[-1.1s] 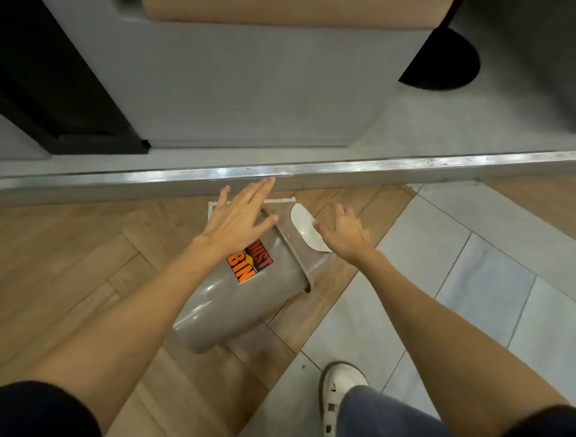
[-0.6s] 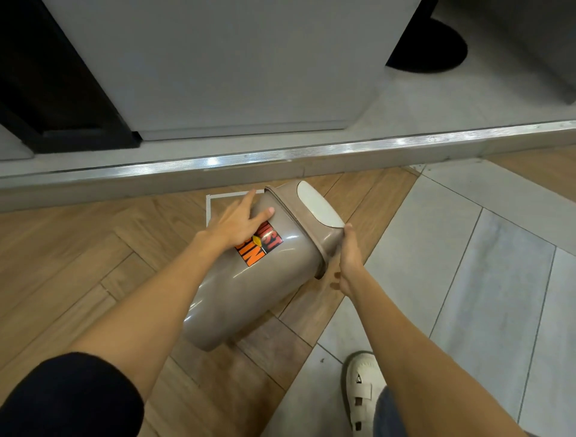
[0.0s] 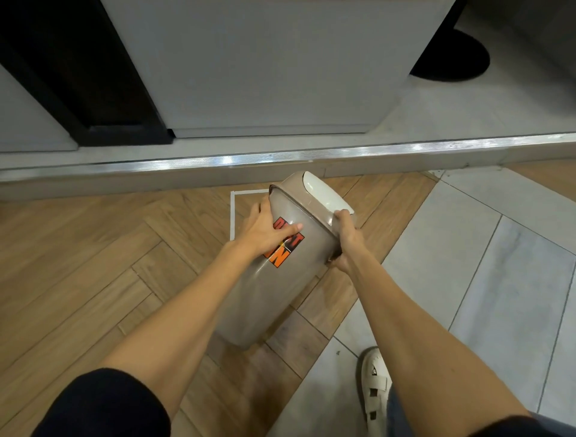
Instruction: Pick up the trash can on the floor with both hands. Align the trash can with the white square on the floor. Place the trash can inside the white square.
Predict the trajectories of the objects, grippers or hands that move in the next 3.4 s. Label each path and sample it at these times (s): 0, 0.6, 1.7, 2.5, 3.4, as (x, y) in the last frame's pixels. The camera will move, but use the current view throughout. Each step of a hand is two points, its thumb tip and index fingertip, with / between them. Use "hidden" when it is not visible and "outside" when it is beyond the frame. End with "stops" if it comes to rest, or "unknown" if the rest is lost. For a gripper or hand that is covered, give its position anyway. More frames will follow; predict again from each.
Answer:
taupe trash can with white swing lid: (284, 252) (262, 227) (261, 274) (263, 232) (274, 185)
left hand: (302, 225)/(273, 197) (275, 230)/(224, 194) (225, 291)/(222, 263) (207, 212)/(217, 204) (220, 167)/(239, 161)
right hand: (334, 211)/(339, 224) (314, 184)/(340, 160) (355, 224)/(340, 218) (334, 212)/(324, 198) (337, 160)/(325, 154)

